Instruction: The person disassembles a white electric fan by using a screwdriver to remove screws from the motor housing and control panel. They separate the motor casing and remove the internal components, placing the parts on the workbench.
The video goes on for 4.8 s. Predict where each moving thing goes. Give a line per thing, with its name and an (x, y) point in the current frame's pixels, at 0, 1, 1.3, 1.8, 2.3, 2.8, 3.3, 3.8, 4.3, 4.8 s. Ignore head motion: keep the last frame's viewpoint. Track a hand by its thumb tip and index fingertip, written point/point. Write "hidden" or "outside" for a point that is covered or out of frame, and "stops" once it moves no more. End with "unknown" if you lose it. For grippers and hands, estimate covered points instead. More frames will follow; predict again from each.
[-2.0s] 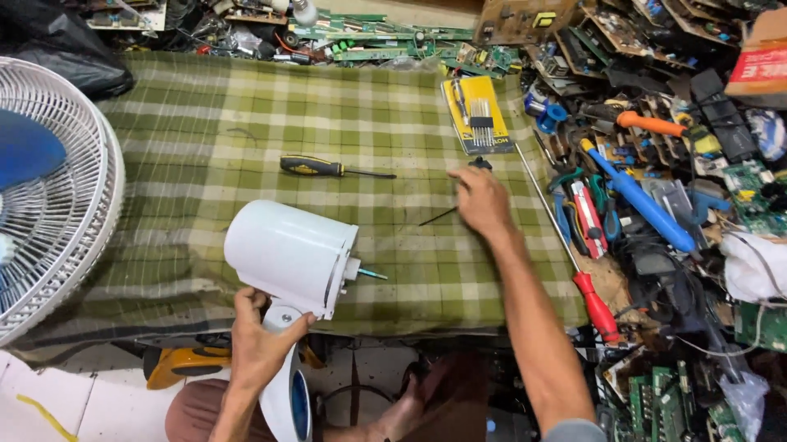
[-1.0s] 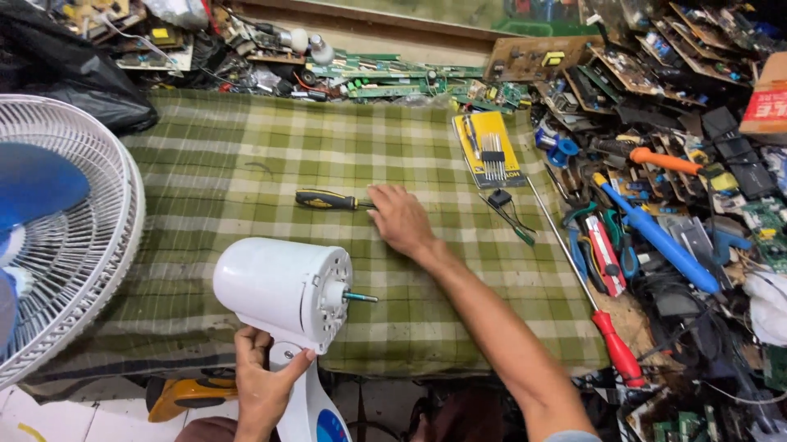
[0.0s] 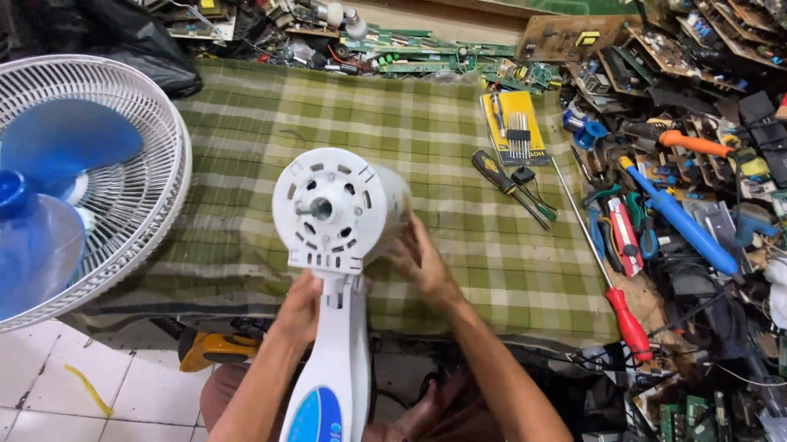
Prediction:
white fan body with motor and blue control panel: (336, 344) (402, 308) (403, 310) (405, 311) (394, 313) (389, 291) (393, 312) (390, 309) stops
green-handled screwdriver: (537, 203) (537, 203) (537, 203) (541, 202) (398, 274) (329, 276) (301, 190) (308, 190) (316, 182) (323, 175)
left hand: (326, 278)/(337, 252) (365, 287)/(351, 260) (358, 207)/(350, 165) (366, 211)/(362, 181) (343, 255)/(354, 241) (329, 270)/(344, 257) (301, 194)/(312, 189) (304, 190)/(317, 192) (316, 187)/(323, 192) (333, 165)/(343, 166)
right hand: (387, 261)/(404, 203) (401, 211)/(411, 189) (418, 209)/(428, 188) (544, 210)/(544, 203) (404, 282)/(398, 268) (360, 308)/(361, 300) (362, 225)/(361, 173) (362, 227)/(344, 176) stops

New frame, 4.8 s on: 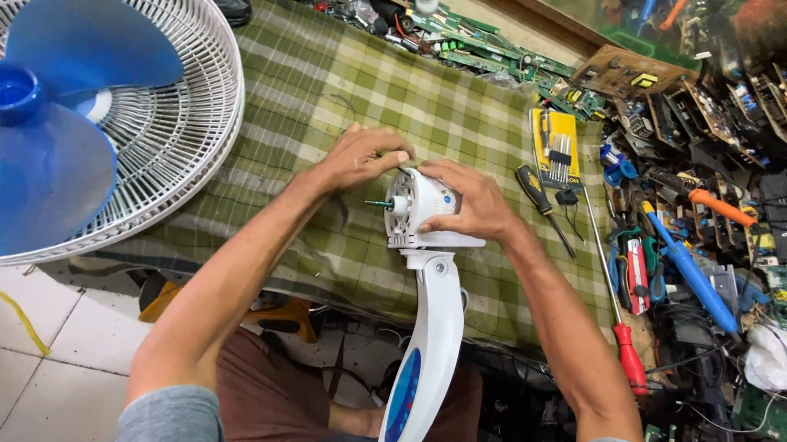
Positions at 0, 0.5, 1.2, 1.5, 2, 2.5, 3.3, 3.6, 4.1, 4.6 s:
white motor cover with yellow sticker: (443, 206) (443, 211) (440, 218) (452, 219) (452, 218) (454, 217) (446, 221) (448, 221) stops
black and yellow screwdriver: (542, 205) (542, 205) (542, 205) (530, 186) (562, 193) (552, 193) (531, 194) (532, 195) (523, 180) (451, 177)
green-handled screwdriver: (400, 163) hidden hidden hidden (364, 210) (378, 199) (394, 200) (395, 199) hidden hidden
left hand: (408, 154)/(413, 157) (410, 166)/(417, 170) (419, 150)/(413, 175) (420, 146)/(415, 178) (399, 184)/(410, 175) (379, 180)/(368, 194) (385, 207)/(382, 213) (386, 204)/(384, 212) (390, 202)/(388, 208) (384, 204)/(381, 213)
right hand: (423, 231)/(419, 173) (419, 241)/(420, 176) (419, 248)/(421, 185) (531, 195)/(548, 179) (599, 204)/(599, 203) (532, 180)/(522, 171) (450, 192)/(441, 195) (446, 193)/(435, 192) (438, 189)/(426, 189) (435, 189)/(420, 187)

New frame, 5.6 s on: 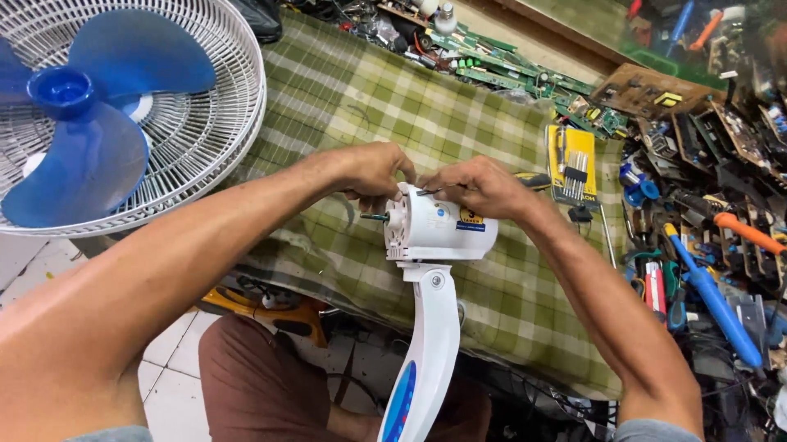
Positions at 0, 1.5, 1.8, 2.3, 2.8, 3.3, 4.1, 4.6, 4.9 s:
white fan body with motor and blue control panel: (437, 325) (438, 333) (436, 335) (435, 330) (437, 347) (429, 347) (430, 358) (439, 336) (466, 321)
white motor cover with yellow sticker: (451, 227) (435, 234) (436, 234) (445, 227) (450, 229) (452, 226) (447, 226) (441, 229) (437, 221)
black and yellow screwdriver: (516, 182) (527, 213) (520, 223) (559, 254) (535, 239) stops
green-handled screwdriver: hidden hidden (349, 232) (356, 235) (381, 255) (405, 254) (391, 251) (477, 384) (468, 366)
left hand: (395, 198)/(406, 188) (387, 216)/(403, 197) (394, 217)/(408, 203) (395, 217)/(411, 201) (405, 220)/(416, 204) (425, 157)/(414, 193) (427, 149)/(412, 197) (418, 148)/(404, 191) (400, 144)/(392, 195)
right hand: (433, 191)/(424, 196) (422, 249)/(419, 202) (422, 244)/(424, 201) (483, 221)/(488, 200) (359, 265)/(353, 262) (386, 266)/(392, 255) (374, 288)/(382, 271) (456, 385)/(473, 354) (471, 403)/(487, 371)

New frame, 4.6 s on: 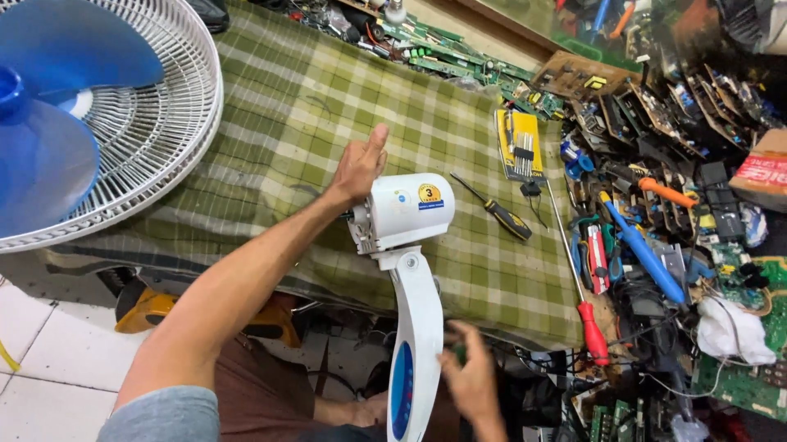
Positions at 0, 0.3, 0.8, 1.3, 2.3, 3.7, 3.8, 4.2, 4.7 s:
white fan body with motor and blue control panel: (419, 307) (442, 294) (482, 247) (482, 251) (485, 252) (475, 235) (476, 233) (506, 258) (484, 247)
white motor cover with yellow sticker: (412, 207) (408, 202) (404, 187) (407, 188) (403, 182) (417, 169) (416, 169) (403, 182) (406, 188)
green-handled screwdriver: (456, 347) (447, 332) (431, 301) (410, 264) (419, 222) (434, 197) (435, 197) (429, 221) (421, 251)
left hand: (385, 131)/(374, 174) (368, 128)/(364, 178) (344, 156)/(367, 193) (414, 186)/(414, 149) (411, 180)/(407, 146) (421, 169)/(425, 142) (422, 168)/(424, 142) (364, 183)/(368, 180) (366, 218)/(361, 199)
right hand: (439, 350)/(449, 323) (452, 367)/(463, 337) (532, 270)/(538, 238) (396, 259)/(395, 249) (402, 218)/(404, 216) (368, 205)/(377, 191) (370, 208)/(375, 192) (430, 184)/(431, 169) (425, 264)/(421, 255)

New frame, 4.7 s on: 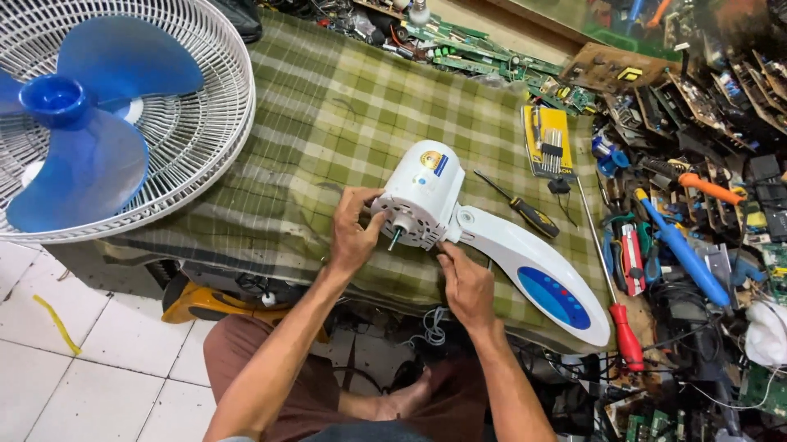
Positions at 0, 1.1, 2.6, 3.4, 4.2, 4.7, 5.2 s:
white fan body with motor and blue control panel: (504, 242) (508, 245) (557, 271) (518, 239) (529, 243) (518, 234) (503, 240)
white motor cover with yellow sticker: (425, 183) (425, 185) hidden (433, 184) (424, 190) (421, 190) (446, 180)
black and yellow screwdriver: (521, 209) (521, 209) (521, 209) (527, 182) (426, 125) (418, 130) (368, 108)
green-handled screwdriver: (440, 246) hidden hidden (357, 193) (356, 211) (366, 225) (366, 220)
left hand: (386, 212)/(381, 193) (382, 215)/(382, 199) (414, 215)/(413, 205) (385, 208)/(387, 210) (382, 210)/(384, 200) (387, 214)/(389, 201) (391, 218)/(399, 213)
right hand: (444, 258)/(440, 249) (414, 242)/(412, 244) (404, 201)/(417, 199) (543, 209)/(549, 189) (444, 78)/(442, 66) (443, 78)/(431, 78) (349, 82)/(347, 51)

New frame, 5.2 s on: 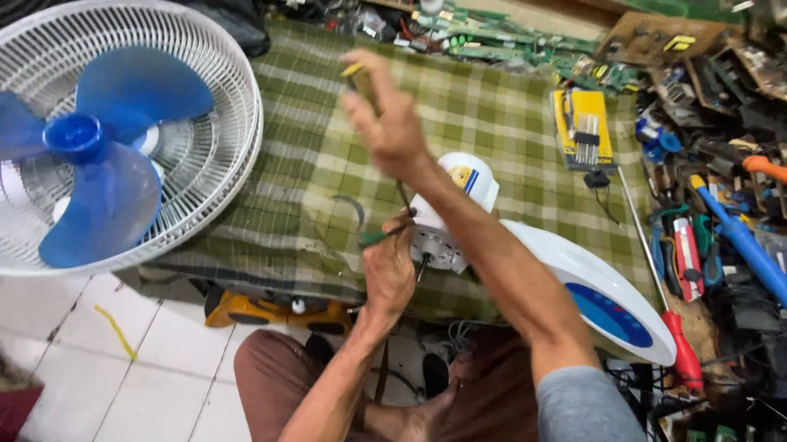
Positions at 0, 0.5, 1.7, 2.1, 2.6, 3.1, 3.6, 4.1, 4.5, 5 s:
white fan body with motor and blue control panel: (531, 249) (550, 254) (559, 255) (558, 254) (557, 253) (558, 251) (559, 253) (561, 264) (556, 263) (549, 265)
white motor cover with yellow sticker: (465, 187) (459, 199) (470, 199) (470, 198) (471, 197) (477, 194) (479, 186) (487, 169) (492, 169) (394, 34)
black and yellow screwdriver: (375, 117) (571, 132) (551, 194) stops
green-handled screwdriver: (381, 235) (379, 235) (503, 296) (482, 296) (496, 291) (497, 258) (552, 290) (542, 278) hidden hidden
left hand: (407, 231)/(415, 224) (408, 228)/(410, 212) (485, 205)/(482, 154) (485, 204)/(480, 153) (485, 207)/(482, 154) (503, 214)/(488, 157) (508, 208)/(483, 153) (513, 179)/(491, 128) (520, 180)/(479, 132) (417, 39)/outside
right hand: (350, 93)/(345, 61) (616, 87)/(646, 65) (507, 323)/(506, 302) (472, 326)/(487, 299) (496, 306)/(492, 282) (520, 274)/(494, 261) (462, 255)/(478, 242) stops

